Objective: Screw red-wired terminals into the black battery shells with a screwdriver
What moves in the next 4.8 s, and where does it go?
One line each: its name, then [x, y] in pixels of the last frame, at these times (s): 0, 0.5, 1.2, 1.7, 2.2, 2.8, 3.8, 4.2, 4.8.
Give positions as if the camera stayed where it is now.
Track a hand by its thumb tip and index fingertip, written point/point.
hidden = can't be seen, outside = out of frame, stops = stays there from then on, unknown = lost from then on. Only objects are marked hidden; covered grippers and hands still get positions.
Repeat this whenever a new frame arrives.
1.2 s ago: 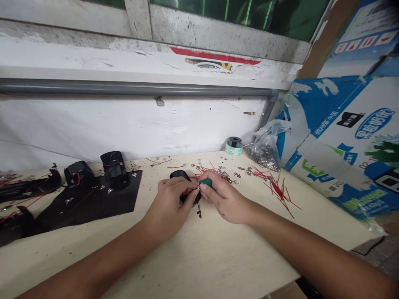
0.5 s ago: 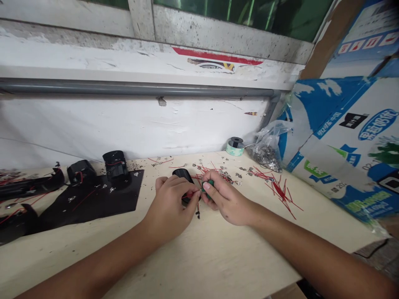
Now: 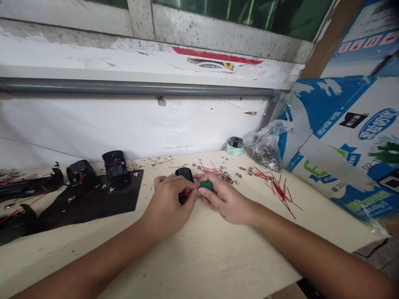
red wire with metal terminal: [196, 189] [197, 190] [196, 190] [197, 192] [197, 194] [198, 192] [198, 193] [198, 193] [195, 179]
left hand: [195, 191]/[195, 198] [195, 191]/[196, 199] [194, 190]/[195, 200] [195, 193]/[199, 203] [196, 196]/[200, 205] [195, 192]/[196, 201] [195, 194]/[196, 202] [196, 193]/[197, 201] [194, 178]/[193, 185]
right hand: [201, 188]/[202, 192] [203, 186]/[202, 191] [201, 187]/[204, 196] [199, 191]/[204, 201] [198, 191]/[204, 201] [202, 184]/[204, 192] [200, 187]/[203, 196] [199, 186]/[203, 196] [204, 179]/[201, 182]

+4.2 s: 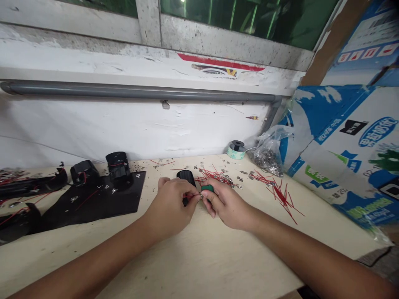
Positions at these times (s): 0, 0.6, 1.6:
black battery shell: [186, 184] [188, 189] [193, 201]
red wire with metal terminal: [201, 196] [197, 182] [193, 190]
left hand: [198, 196]/[200, 204] [196, 181]/[196, 188] [194, 186]/[193, 189]
right hand: [202, 189]/[206, 199] [207, 182]/[203, 185] [199, 189]/[200, 197]

